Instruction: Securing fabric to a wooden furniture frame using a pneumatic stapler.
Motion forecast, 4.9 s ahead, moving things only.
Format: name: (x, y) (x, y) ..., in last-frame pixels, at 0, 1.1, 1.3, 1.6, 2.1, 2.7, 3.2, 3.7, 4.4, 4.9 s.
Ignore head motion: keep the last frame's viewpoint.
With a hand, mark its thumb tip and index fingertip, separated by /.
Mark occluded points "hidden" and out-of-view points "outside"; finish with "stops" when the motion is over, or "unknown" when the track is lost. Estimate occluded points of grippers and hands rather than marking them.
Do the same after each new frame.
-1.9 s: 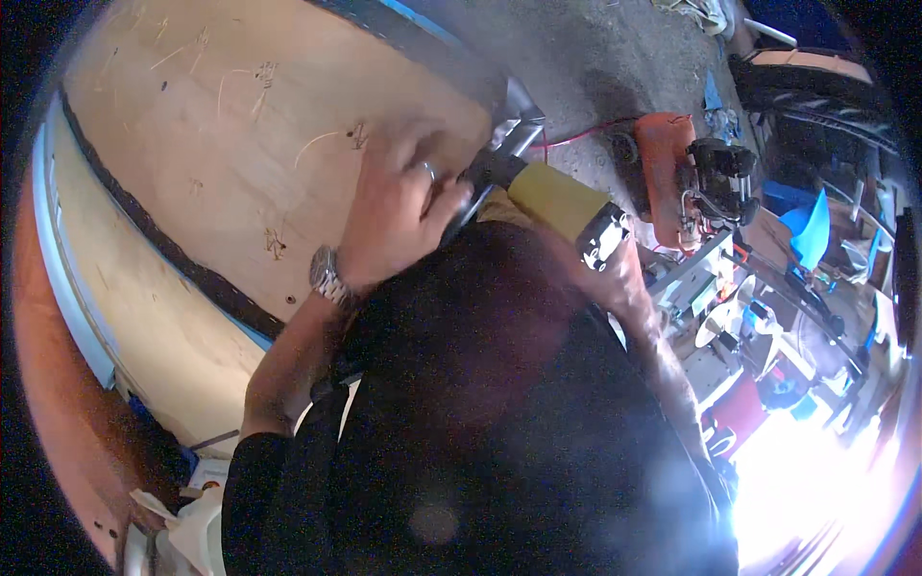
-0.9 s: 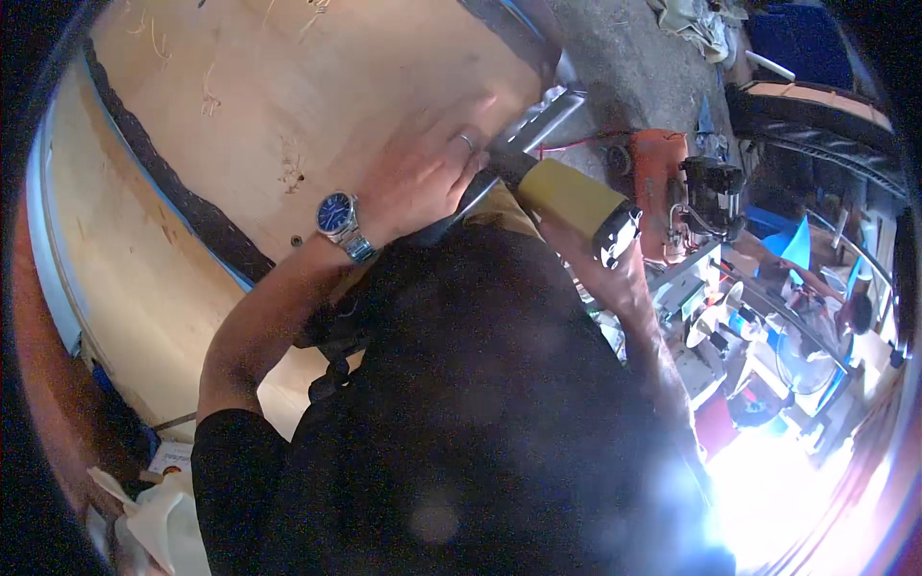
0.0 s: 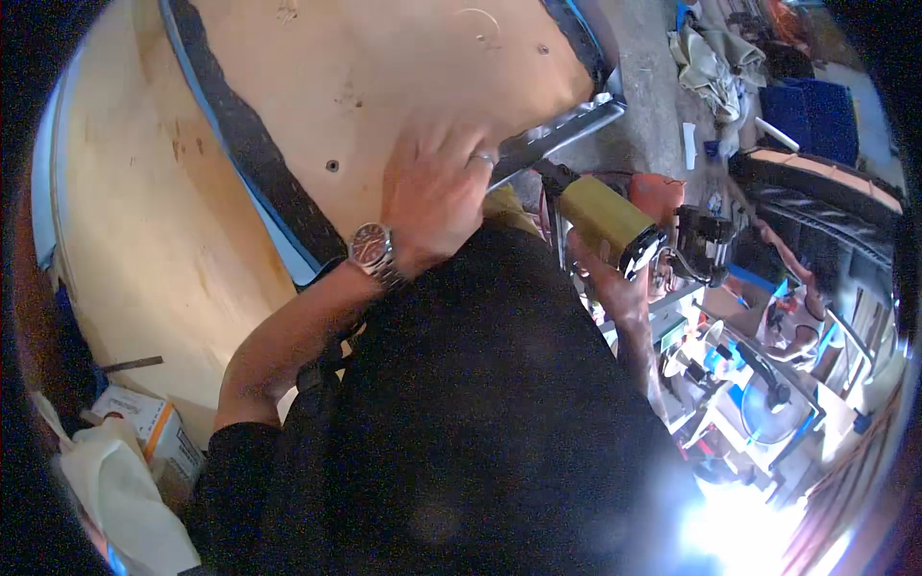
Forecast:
yellow pneumatic stapler: (602, 219) (568, 211) (559, 213) (573, 217) (563, 220) (551, 220) (553, 214) (687, 175) (619, 60) outside
left hand: (488, 171)/(484, 157) (420, 204)/(418, 184) (396, 227)/(389, 209) (376, 252)/(364, 244) (376, 237)/(372, 218) (362, 225)/(360, 202) (352, 222)/(352, 193) (346, 271)/(292, 197) (323, 305)/(313, 334) (463, 279)/(436, 269)
right hand: (574, 244)/(582, 217) (516, 264)/(522, 222) (506, 271)/(508, 229) (508, 280)/(511, 242) (479, 293)/(485, 253) (463, 309)/(463, 267) (491, 318)/(497, 265) (675, 194)/(682, 193) (634, 29)/(630, 29) outside

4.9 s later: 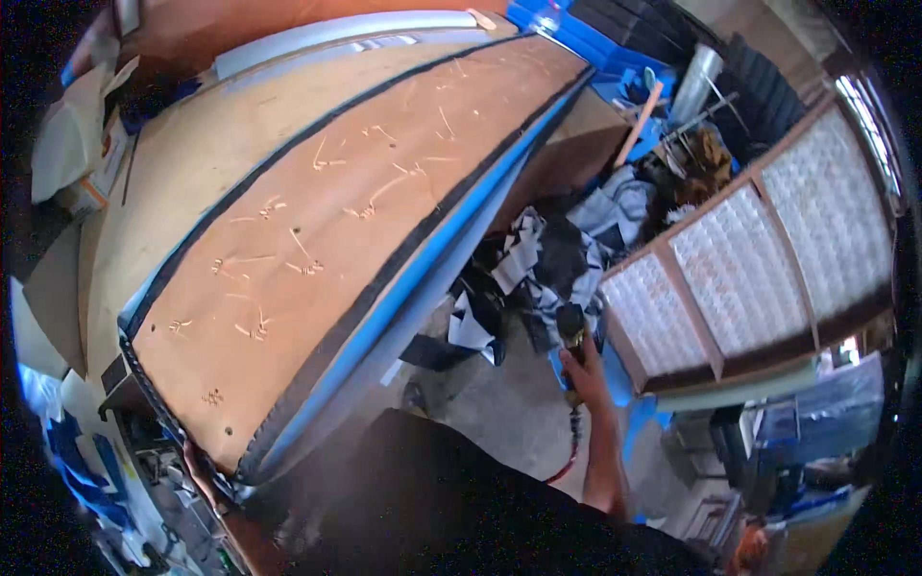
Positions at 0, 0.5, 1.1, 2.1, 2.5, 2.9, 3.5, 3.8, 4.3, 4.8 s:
yellow pneumatic stapler: (572, 334) (422, 171) (425, 226) (425, 226) (425, 226) (395, 286) (514, 246) (514, 246) (488, 250) (692, 250)
long plywood panel with black and blue upholstery: (339, 209) (339, 209) (352, 246) (341, 236) (386, 271) (397, 259) (504, 256) (652, 204) stops
left hand: (182, 447)/(188, 430) (220, 527)/(213, 507) (398, 347)/(388, 328) (337, 362)/(335, 334) (449, 194)/(468, 144) (506, 275)/(490, 264) (512, 334)/(505, 322) (520, 345)/(511, 364) (560, 286)/(548, 279) (612, 297)/(613, 291)
right hand: (560, 355)/(578, 323) (454, 162)/(421, 137) (423, 85)/(406, 70) (477, 128)/(489, 127) (485, 160)/(486, 160) (543, 159)/(537, 164) (550, 170)/(559, 175) (551, 165)/(548, 162) (479, 277)/(466, 257) (672, 279)/(666, 246)

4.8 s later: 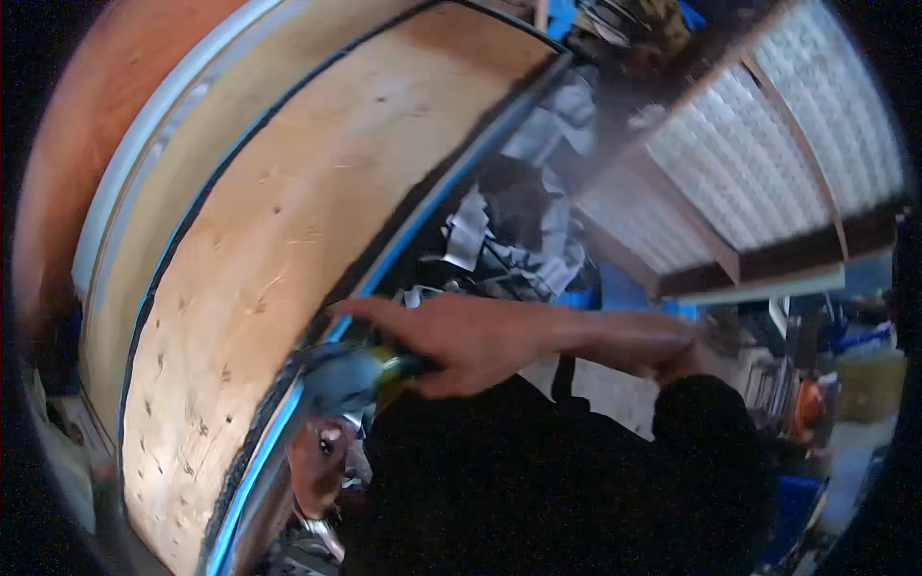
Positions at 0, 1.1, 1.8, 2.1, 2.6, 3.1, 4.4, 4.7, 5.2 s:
yellow pneumatic stapler: (353, 374) outside outside outside (541, 42) (552, 69) (566, 29) (550, 7) outside
left hand: (344, 435)/(339, 425) (539, 143)/(521, 122) (566, 106)/(553, 100) (566, 86)/(560, 85) (563, 75)/(550, 72) (555, 72)/(550, 69) (549, 76)/(543, 79) (550, 76)/(545, 79) (451, 7)/(436, 16)
right hand: (411, 392)/(352, 303) outside outside (512, 3)/(510, 10) (551, 67)/(534, 59) (565, 92)/(548, 86) (586, 41)/(562, 47) (564, 27)/(547, 27) outside

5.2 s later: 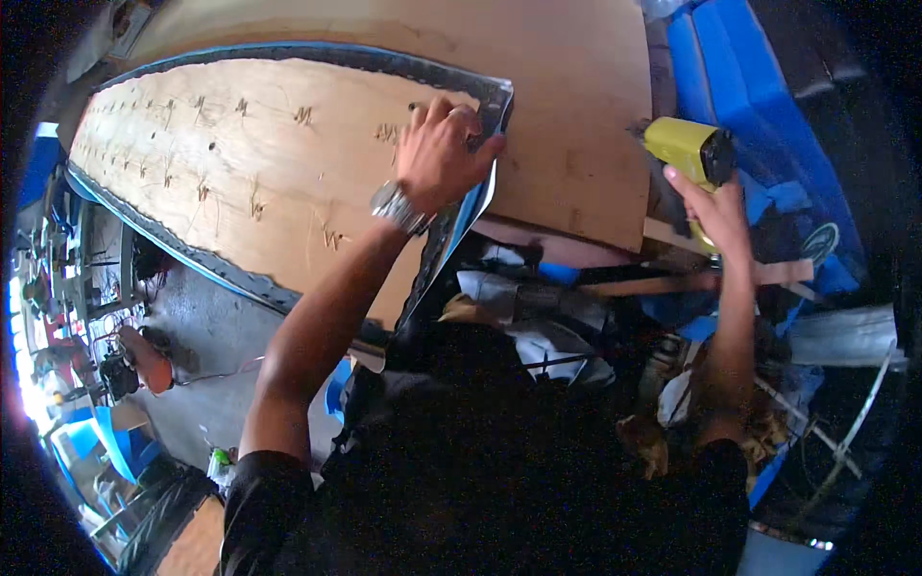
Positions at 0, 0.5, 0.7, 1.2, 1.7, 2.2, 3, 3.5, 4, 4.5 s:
yellow pneumatic stapler: (686, 148) (599, 102) (576, 85) (561, 87) (542, 85) (607, 207) (547, 289) (508, 222) (532, 236) (500, 308)
left hand: (497, 146)/(471, 133) (502, 93)/(487, 94) (498, 88)/(488, 90) (481, 100)/(473, 94) (478, 105)/(473, 90) (477, 254)/(460, 238) (449, 225)/(437, 221) (434, 224)/(429, 220) (443, 258)/(435, 243) (418, 298)/(412, 289)
right hand: (667, 168)/(669, 155) (590, 124)/(587, 104) (570, 108)/(566, 92) (560, 110)/(553, 95) (543, 109)/(541, 99) (592, 227)/(594, 205) (551, 318)/(548, 286) (506, 255)/(507, 228) (524, 265)/(522, 235) (505, 330)/(498, 296)

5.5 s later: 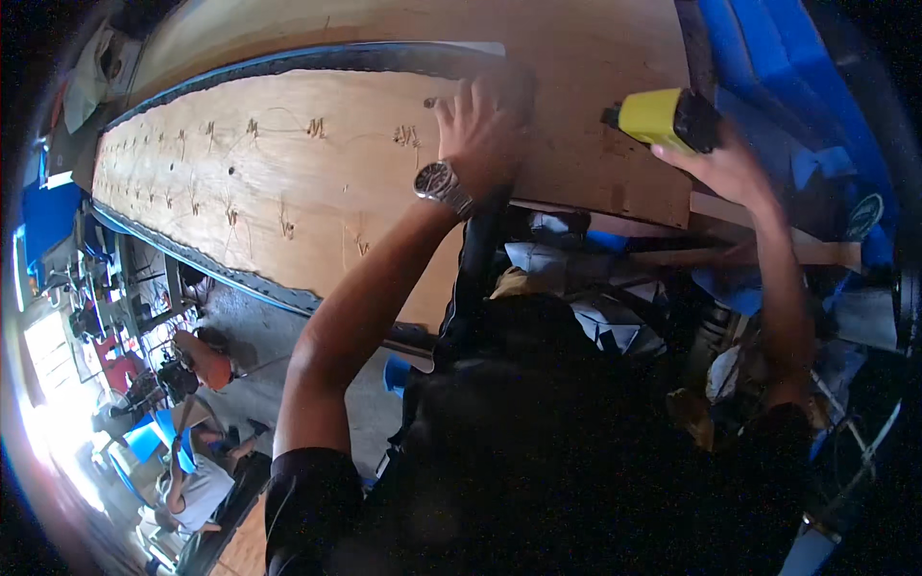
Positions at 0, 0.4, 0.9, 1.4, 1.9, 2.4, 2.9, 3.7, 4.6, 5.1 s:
yellow pneumatic stapler: (663, 120) (588, 120) (572, 129) (591, 83) (593, 103) (604, 137) (591, 151) (591, 195) (297, 264) (131, 275)
left hand: (519, 130)/(504, 111) (501, 133)/(492, 132) (498, 137)/(488, 134) (504, 138)/(492, 137) (505, 136)/(494, 136) (514, 185)/(504, 172) (500, 181)/(488, 176) (496, 270)/(485, 251) (258, 322)/(329, 307) (189, 333)/(201, 309)
right hand: (654, 150)/(653, 124) (582, 152)/(575, 119) (570, 158)/(566, 134) (582, 111)/(578, 87) (583, 130)/(578, 106) (590, 167)/(587, 141) (577, 181)/(574, 158) (579, 230)/(576, 204) (301, 221)/(346, 223) (115, 258)/(132, 274)

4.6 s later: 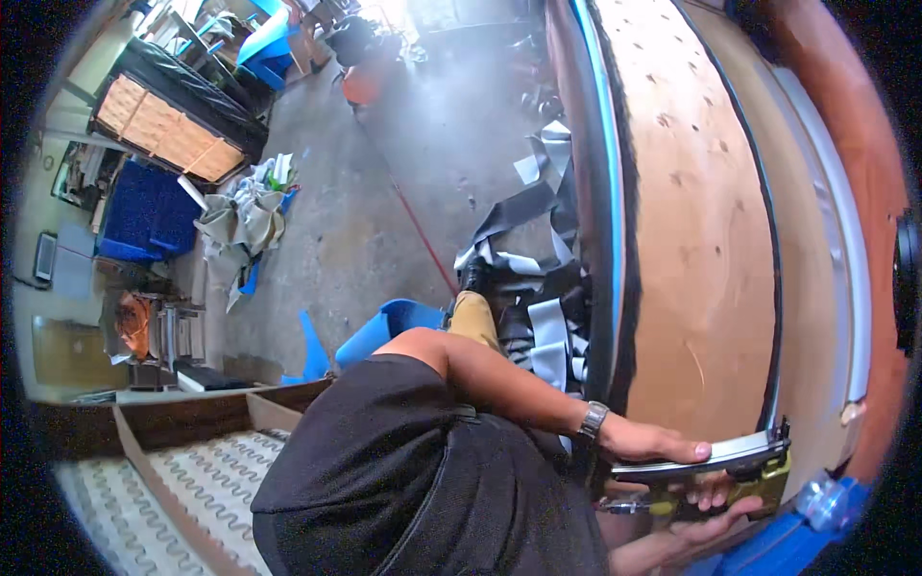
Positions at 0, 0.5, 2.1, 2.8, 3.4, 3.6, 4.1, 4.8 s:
yellow pneumatic stapler: (735, 478) (657, 87) (510, 39) (514, 32) (509, 45) (511, 48) (501, 42) (342, 12)
left hand: (707, 447)/(699, 495) (524, 130)/(551, 152) outside outside outside outside outside outside
right hand: (762, 500)/(733, 482) (708, 91)/(661, 93) (505, 34)/(517, 44) (501, 29)/(514, 39) (498, 40)/(516, 52) (496, 43)/(513, 55) (486, 37)/(499, 50) (315, 0)/(351, 21)

